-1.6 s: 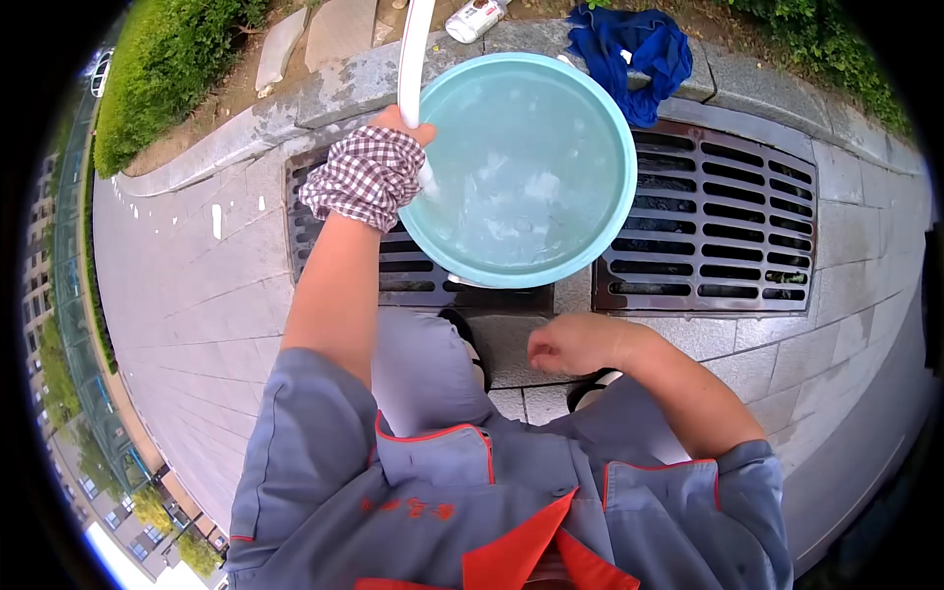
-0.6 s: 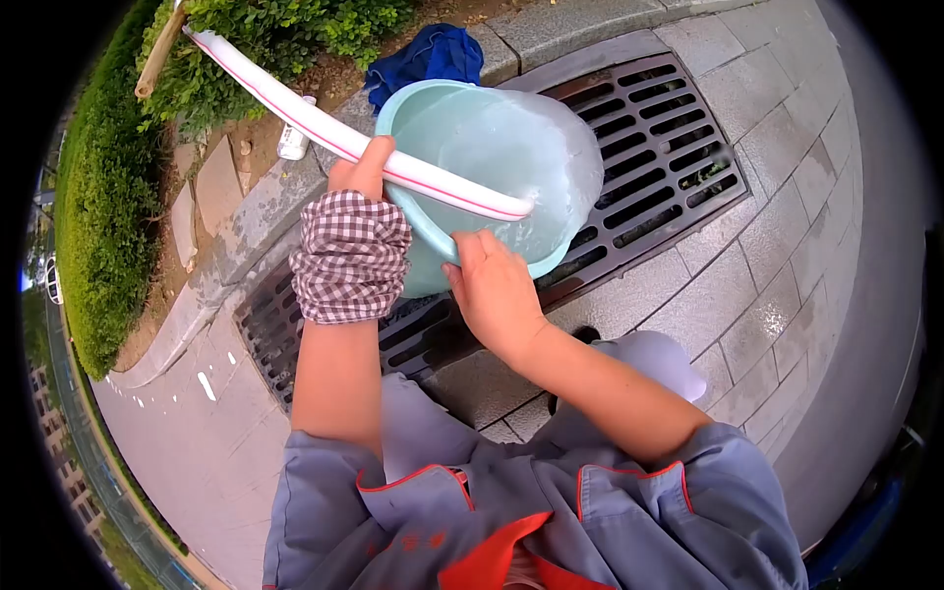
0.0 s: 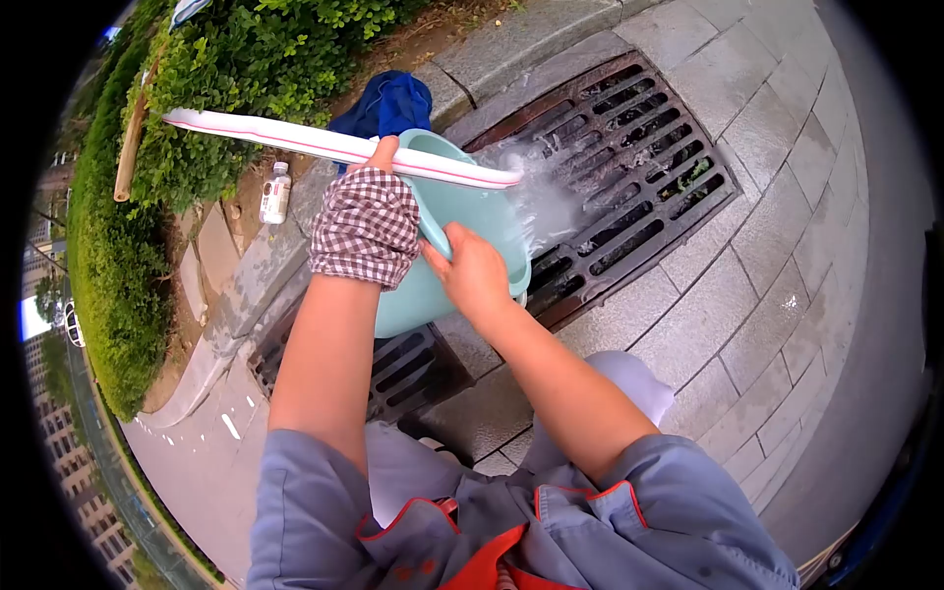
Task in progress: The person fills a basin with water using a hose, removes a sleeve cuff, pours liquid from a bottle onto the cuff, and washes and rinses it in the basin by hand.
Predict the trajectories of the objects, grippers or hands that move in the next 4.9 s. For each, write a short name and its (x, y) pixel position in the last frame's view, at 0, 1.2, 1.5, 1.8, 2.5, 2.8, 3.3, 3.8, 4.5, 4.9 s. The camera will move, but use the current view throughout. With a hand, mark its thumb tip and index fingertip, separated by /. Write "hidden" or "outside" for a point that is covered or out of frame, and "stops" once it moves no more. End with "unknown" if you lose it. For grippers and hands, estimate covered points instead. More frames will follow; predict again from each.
teal plastic bucket: (447, 236) (405, 271) (356, 300) (369, 269) (354, 305) (343, 321) (314, 319) stops
white hose with red stripe: (342, 147) (370, 132) (337, 137) (290, 197) (233, 355) (241, 331) (197, 255) stops
checkered sleeve cuff: (364, 226) (340, 222) (312, 237) (281, 303) (280, 423) (286, 408) (239, 402) (237, 427) (297, 394) (363, 357)
left hand: (385, 176)/(392, 145) (407, 123)/(390, 151) (376, 129)/(366, 157) (318, 182)/(317, 200) (263, 350)/(265, 350) (278, 344)/(264, 347) (215, 309)/(207, 307) (212, 308)/(217, 297) (316, 313)/(335, 293) (365, 324)/(371, 303)
right hand: (424, 245)/(451, 252) (419, 247)/(429, 255) (387, 242)/(394, 258) (356, 292)/(380, 294) (351, 422)/(346, 403) (358, 434)/(344, 406) (248, 440)/(203, 400) (253, 418)/(235, 399) (298, 325)/(295, 333) (340, 279)/(338, 277)

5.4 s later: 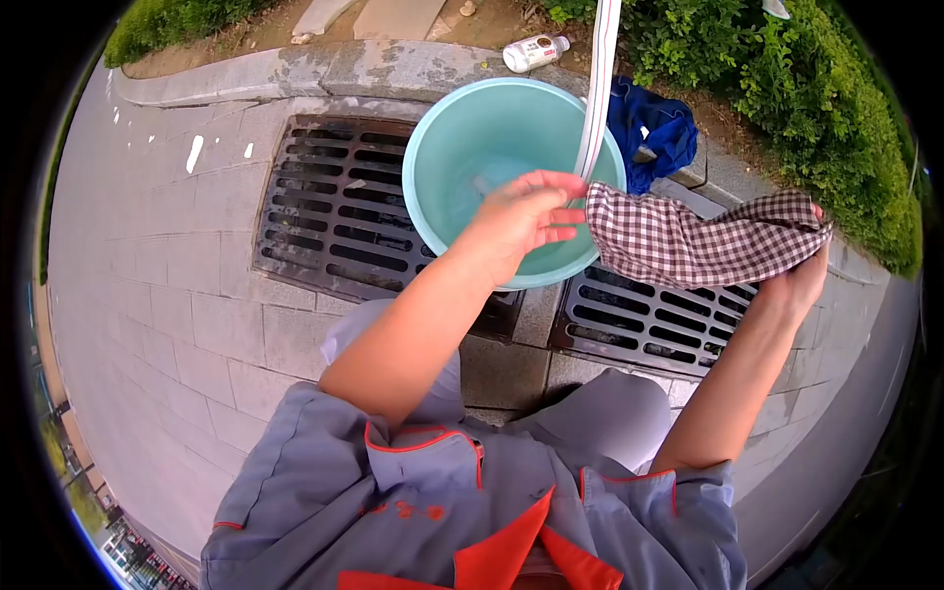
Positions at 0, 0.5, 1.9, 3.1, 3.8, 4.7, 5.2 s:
checkered sleeve cuff: (701, 240) (518, 145) (480, 195) (483, 157) (500, 172) (474, 159) (485, 167)
left hand: (569, 192)/(577, 183) (363, 102)/(359, 97) (382, 94)/(381, 87) (474, 128)/(491, 137) (474, 132)/(493, 148) stops
right hand: (817, 227)/(809, 204) (588, 73)/(565, 71) (484, 204)/(488, 189) (476, 124)/(485, 137) (501, 144)/(506, 159) (477, 170)/(462, 145) (441, 122)/(454, 142)

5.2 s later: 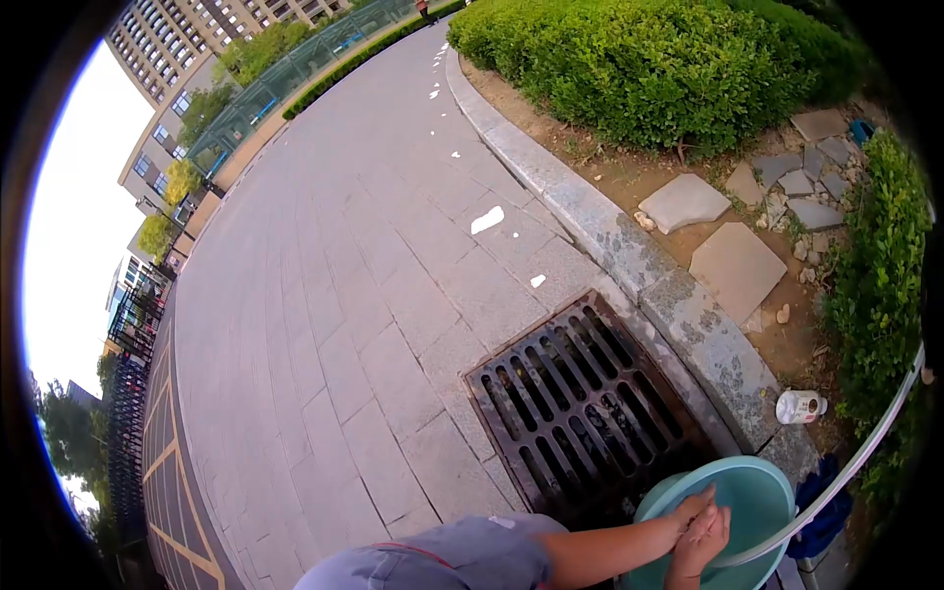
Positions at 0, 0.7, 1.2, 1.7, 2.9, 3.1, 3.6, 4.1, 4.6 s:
checkered sleeve cuff: (703, 519) (701, 510) (706, 494) (712, 529) (692, 507) (706, 507) (707, 541) (713, 503) (731, 523)
left hand: (720, 483)/(717, 509) (724, 487)/(716, 489) (703, 480)/(693, 498) (724, 493)/(733, 504) (708, 490)/(690, 489) (706, 477)/(709, 495) (723, 501)/(732, 515) (710, 485)/(716, 503) (748, 481)/(735, 483)
right hand: (716, 504)/(708, 515) (703, 513)/(715, 511) (708, 517)/(713, 504) (749, 488)/(739, 501) (709, 507)/(712, 510) (718, 507)/(720, 499) (742, 497)/(732, 514) (703, 509)/(697, 515) (741, 516)/(739, 509)

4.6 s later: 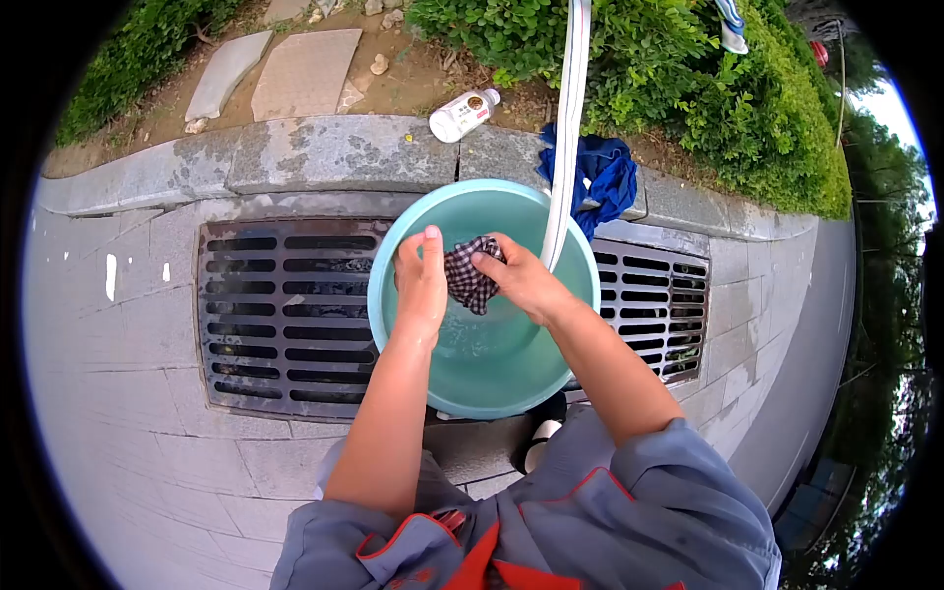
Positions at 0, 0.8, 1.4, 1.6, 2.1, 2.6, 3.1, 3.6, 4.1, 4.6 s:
checkered sleeve cuff: (472, 273) (518, 287) (444, 295) (397, 336) (389, 361) (377, 371) (348, 334) (356, 378) (365, 394) (354, 382)
plastic bottle with white label: (462, 115) (462, 115) (463, 112) (466, 109) (474, 131) (441, 156) (362, 197) (400, 174) (422, 196) (378, 186)
white bottle cap: (493, 97) (493, 97) (494, 98) (491, 98) (501, 109) (414, 132) (400, 116) (479, 112) (480, 141) (504, 134)
left hand: (428, 228)/(433, 237) (481, 244)/(510, 251) (432, 263)/(433, 244) (343, 299)/(381, 281) (361, 321)/(344, 278) (337, 319)/(354, 296) (264, 273)/(329, 230) (260, 332)/(291, 261) (277, 319)/(345, 287) (262, 296)/(342, 288)
right hand: (476, 257)/(470, 252) (531, 265)/(525, 249) (465, 131)/(469, 97) (441, 123)/(436, 89) (452, 127)/(494, 112) (431, 158)/(457, 117) (335, 256)/(334, 171) (431, 158)/(446, 147) (406, 319)/(408, 238) (511, 140)/(468, 160)

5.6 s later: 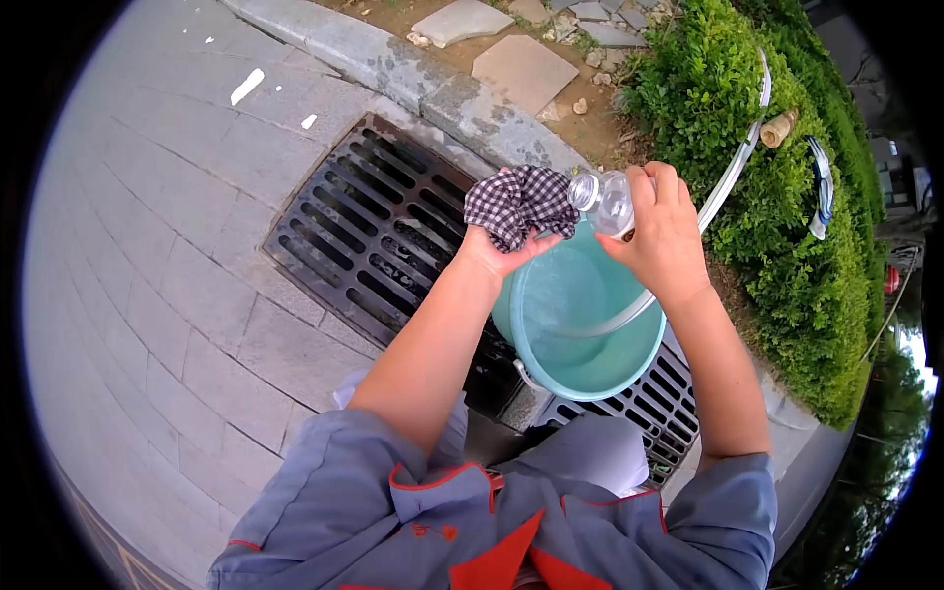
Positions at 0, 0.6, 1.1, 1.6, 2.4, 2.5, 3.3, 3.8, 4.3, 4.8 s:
checkered sleeve cuff: (519, 205) (513, 205) (512, 205) (507, 196) (506, 205) (505, 204) (513, 218) (499, 245) stops
plastic bottle with white label: (612, 205) (583, 198) (583, 192) (599, 203) (597, 202) (593, 211) (583, 197) (569, 172) (583, 185) (581, 188)
left hand: (512, 181)/(545, 175) (502, 175)/(542, 172) (501, 175)/(540, 173) (483, 170)/(526, 167) (494, 156)/(526, 164) (497, 159)/(524, 169) (503, 162)/(519, 193) (509, 164)/(555, 174) (544, 182)/(567, 187) (541, 179)/(567, 179)
right hand: (612, 231)/(634, 170) (591, 224)/(603, 166) (584, 221)/(608, 162) (593, 232)/(628, 177) (582, 230)/(629, 181) (575, 234)/(623, 190) (556, 217)/(615, 168) (591, 178)/(612, 144) (661, 168)/(651, 132) (668, 201)/(680, 138)

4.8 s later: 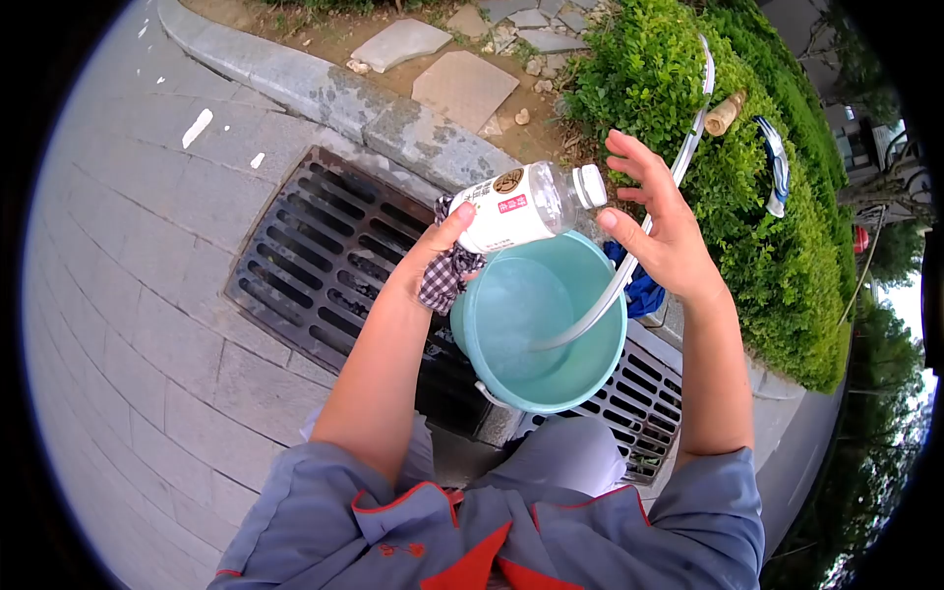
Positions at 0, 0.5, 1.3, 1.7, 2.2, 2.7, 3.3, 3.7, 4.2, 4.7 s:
checkered sleeve cuff: (447, 271) (458, 270) (474, 246) (439, 214) (445, 200) (434, 221) (424, 224) (438, 217) (453, 233) (442, 240)
plastic bottle with white label: (516, 206) (525, 211) (521, 196) (549, 176) (541, 186) stops
white bottle cap: (590, 186) (602, 196) (585, 190) (565, 171) stops
left hand: (473, 204)/(503, 198) (486, 209)/(516, 198) (514, 220)/(485, 169) (391, 174)/(434, 161) (406, 172)/(429, 164) (413, 188)/(443, 191) (412, 189)/(429, 206) (395, 164)/(409, 169) (420, 187)/(433, 210) (406, 187)/(417, 212)
right hand: (601, 212)/(609, 144) (601, 200)/(608, 192) (586, 173)/(578, 192) (559, 173)/(575, 165) (451, 224)/(472, 164) (415, 222)/(429, 214) (392, 206)/(414, 219) (459, 201)/(444, 203) (432, 170)/(450, 192) (397, 209)/(413, 227)

